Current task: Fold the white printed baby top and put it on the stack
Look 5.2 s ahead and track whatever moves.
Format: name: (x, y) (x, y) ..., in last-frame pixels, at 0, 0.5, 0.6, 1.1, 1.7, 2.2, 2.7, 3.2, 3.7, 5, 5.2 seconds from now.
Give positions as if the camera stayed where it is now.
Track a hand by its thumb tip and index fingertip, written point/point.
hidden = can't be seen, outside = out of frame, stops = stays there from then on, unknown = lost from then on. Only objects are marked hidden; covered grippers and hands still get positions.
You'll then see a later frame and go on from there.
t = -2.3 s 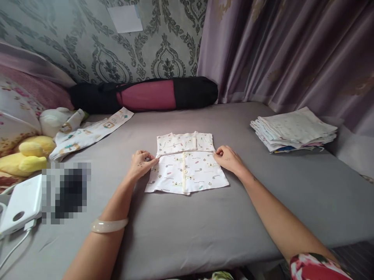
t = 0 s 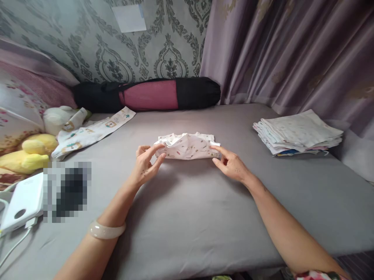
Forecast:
left hand: (164, 155)/(164, 147) (167, 152)/(168, 142) (168, 151)/(167, 142) (168, 147)/(167, 139) (169, 154)/(166, 146) (177, 141)/(176, 142) (185, 143)/(184, 137) (182, 142)/(177, 136) (171, 141)/(163, 136) (176, 141)/(170, 136) (178, 141)/(174, 135)
right hand: (214, 160)/(210, 148) (211, 154)/(207, 142) (211, 153)/(207, 142) (210, 149)/(207, 138) (211, 147)/(214, 139) (203, 141)/(201, 139) (188, 145)/(186, 137) (193, 142)/(195, 135) (205, 139)/(211, 133) (200, 140)/(205, 133) (194, 140)/(198, 133)

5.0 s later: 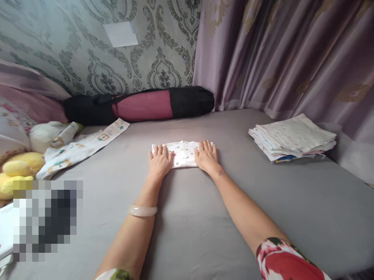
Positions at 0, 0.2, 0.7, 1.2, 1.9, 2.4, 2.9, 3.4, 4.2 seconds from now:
left hand: (172, 152)/(166, 146) (174, 152)/(170, 145) (177, 153)/(173, 147) (182, 155)/(183, 149) (156, 152)/(157, 149) (152, 151)/(155, 149) (147, 150)/(151, 148) (143, 153)/(147, 147) (157, 150)/(162, 145)
right hand: (196, 149)/(201, 142) (191, 150)/(194, 142) (189, 152)/(192, 144) (186, 155)/(185, 147) (175, 152)/(178, 144) (173, 153)/(177, 145) unknown

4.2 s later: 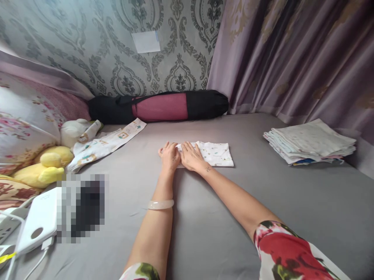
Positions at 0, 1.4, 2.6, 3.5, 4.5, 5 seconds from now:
left hand: (175, 149)/(179, 145) (194, 155)/(192, 149) (194, 155)/(192, 149) (193, 155)/(188, 148) (197, 154)/(192, 148) (184, 148)/(187, 146)
right hand: (181, 153)/(181, 144) (197, 152)/(198, 145) (211, 150)/(213, 144) (216, 149)/(220, 142) (203, 150)/(206, 144) (221, 148)/(214, 147)

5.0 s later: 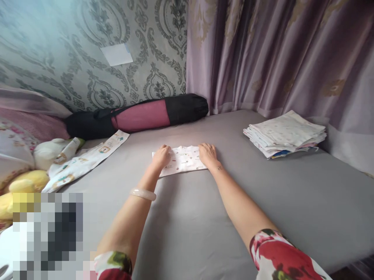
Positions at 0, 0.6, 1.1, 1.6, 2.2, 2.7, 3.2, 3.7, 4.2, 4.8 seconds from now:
white printed baby top: (184, 159) (184, 160) (183, 158) (181, 147) (182, 157) (186, 164) (184, 165) (186, 164) (183, 166) (183, 166)
left hand: (167, 154)/(171, 151) (167, 154)/(168, 153) (163, 153)/(163, 156) (160, 141)/(159, 142) (159, 162)/(162, 160) (172, 172)/(166, 175) (179, 176)/(179, 179) (171, 158)/(173, 155) (178, 161)/(177, 155) (171, 162)/(169, 156)
right hand: (203, 150)/(198, 150) (204, 150)/(199, 148) (203, 146)/(198, 146) (205, 134)/(200, 135) (208, 153)/(203, 154) (204, 165)/(207, 167) (196, 152)/(194, 155) (177, 159)/(178, 150) (181, 160)/(181, 151) (186, 159)/(188, 150)

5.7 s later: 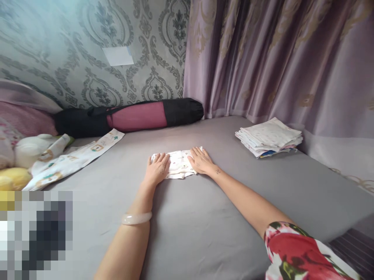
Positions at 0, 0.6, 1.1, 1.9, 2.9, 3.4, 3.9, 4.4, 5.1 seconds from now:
left hand: (169, 162)/(170, 156) (164, 161)/(162, 155) (176, 160)/(174, 154) (155, 156)/(156, 149) (139, 160)/(139, 152) (137, 160)/(137, 153) (141, 158)/(143, 151) (164, 163)/(170, 155) (176, 161)/(176, 155)
right hand: (189, 157)/(191, 150) (196, 155)/(199, 148) (179, 157)/(179, 149) (167, 159)/(171, 152) (158, 163)/(163, 154) (148, 164)/(152, 155) (153, 160)/(155, 152) (168, 162)/(165, 155) (180, 160)/(180, 152)

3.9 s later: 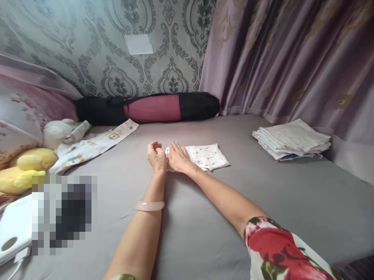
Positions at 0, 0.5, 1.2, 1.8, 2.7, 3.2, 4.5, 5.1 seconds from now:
left hand: (157, 150)/(159, 143) (177, 157)/(184, 150) (190, 156)/(190, 150) (193, 155)/(193, 148) (187, 156)/(187, 150) (188, 153)/(183, 147) (183, 154)/(179, 150) (179, 153)/(173, 149)
right hand: (169, 153)/(170, 145) (182, 156)/(180, 149) (194, 155)/(194, 147) (198, 153)/(198, 145) (191, 156)/(189, 148) (197, 154)/(198, 146) (204, 151)/(207, 145) (210, 149)/(211, 144)

